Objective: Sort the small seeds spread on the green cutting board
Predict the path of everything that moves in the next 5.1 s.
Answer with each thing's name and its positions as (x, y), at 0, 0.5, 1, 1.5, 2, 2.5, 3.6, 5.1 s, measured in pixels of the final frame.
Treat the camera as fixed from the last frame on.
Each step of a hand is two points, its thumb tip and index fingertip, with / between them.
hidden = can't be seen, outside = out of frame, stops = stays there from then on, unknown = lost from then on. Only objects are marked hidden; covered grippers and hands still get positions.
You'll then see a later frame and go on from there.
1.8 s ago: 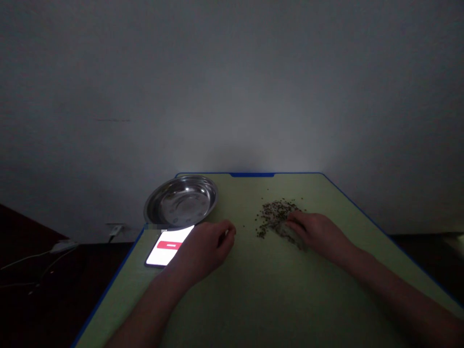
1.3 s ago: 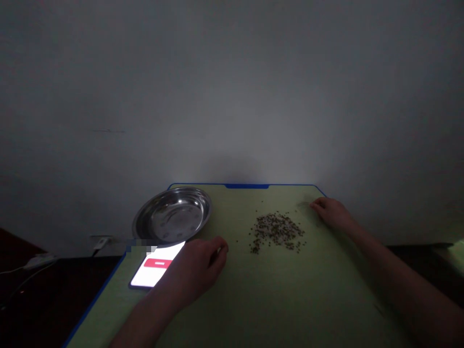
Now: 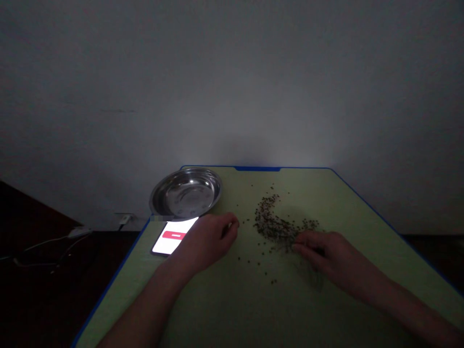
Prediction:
clear plastic scraper: (299, 258) (300, 253) (292, 259) (291, 263) (285, 257) (285, 263) (264, 258) (257, 332)
pile of small seeds: (279, 226) (276, 228) (273, 226) (275, 226) (272, 225) (274, 225) (270, 219) (280, 233)
right hand: (295, 245)/(301, 260) (296, 240)/(298, 251) (288, 243)/(289, 254) (288, 249)/(287, 258) (284, 241)/(284, 248) (283, 246)/(283, 254) (262, 242)/(262, 246) (252, 316)/(255, 331)

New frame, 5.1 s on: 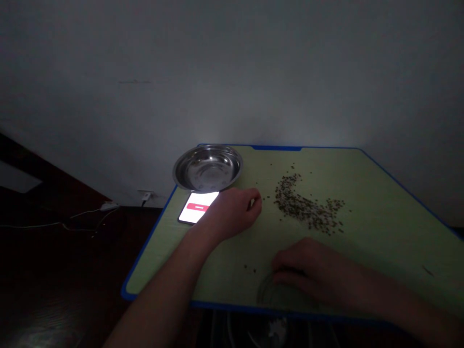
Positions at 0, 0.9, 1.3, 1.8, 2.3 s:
clear plastic scraper: (279, 291) (268, 284) (273, 295) (253, 287) (278, 298)
right hand: (274, 278)/(277, 290) (262, 271)/(263, 280) (268, 283)/(276, 297) (247, 270)/(248, 275) (275, 286)/(272, 293)

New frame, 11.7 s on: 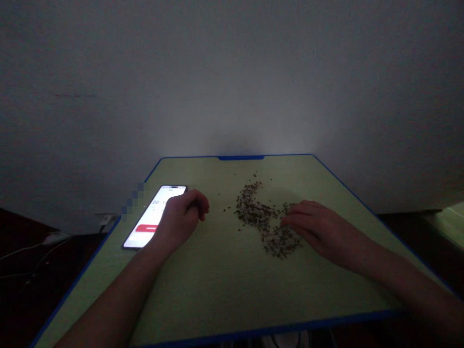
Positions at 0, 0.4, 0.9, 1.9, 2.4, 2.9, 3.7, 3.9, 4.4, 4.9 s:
clear plastic scraper: (284, 230) (337, 259) (337, 256) (268, 280) (264, 258) (254, 259) (233, 219) (226, 194) (222, 193) (210, 225)
pile of small seeds: (264, 219) (268, 220) (268, 220) (260, 220) (248, 219) (244, 238) stops
left hand: (192, 213)/(206, 211) (196, 211)/(207, 215) (194, 212)/(205, 216) (194, 213)/(206, 219) (193, 212)/(203, 219) (194, 212)/(204, 219) (190, 211)/(200, 219) (186, 209)/(197, 218) (185, 208)/(194, 217) (183, 208)/(194, 215)
right hand: (292, 225)/(281, 230) (332, 252)/(319, 248) (338, 252)/(331, 248) (268, 263)/(270, 255) (262, 246)/(260, 236) (253, 252)/(247, 247) (231, 210)/(232, 211) (225, 191)/(228, 193) (220, 187)/(224, 190) (207, 217)/(212, 220)

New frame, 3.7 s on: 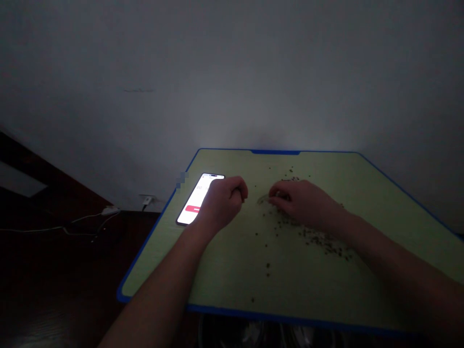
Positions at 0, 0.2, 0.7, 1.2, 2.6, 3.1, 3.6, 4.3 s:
clear plastic scraper: (273, 207) (265, 183) (258, 182) (249, 210) (260, 230) (248, 268) (245, 297) (239, 303)
left hand: (236, 194)/(245, 202) (233, 192)/(242, 201) (231, 191)/(239, 200) stops
right hand: (272, 198)/(271, 200) (264, 179)/(266, 182) (257, 177)/(259, 180) (247, 202)/(250, 207) (257, 219)/(258, 221) (244, 256)/(246, 260) (235, 286)/(239, 292) (236, 295)/(238, 301)

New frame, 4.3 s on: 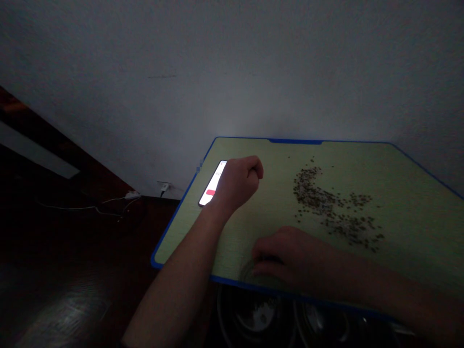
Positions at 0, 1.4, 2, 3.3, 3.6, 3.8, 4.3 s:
clear plastic scraper: (261, 276) (392, 256) (343, 178) (437, 245) (407, 271) (382, 293) (332, 211)
pile of small seeds: (330, 206) (330, 206) (321, 184) (335, 199) (335, 199) (335, 199) (318, 187)
right hand: (258, 270)/(260, 275) (394, 249)/(385, 250) (333, 169)/(330, 172) (446, 230)/(425, 228) unknown

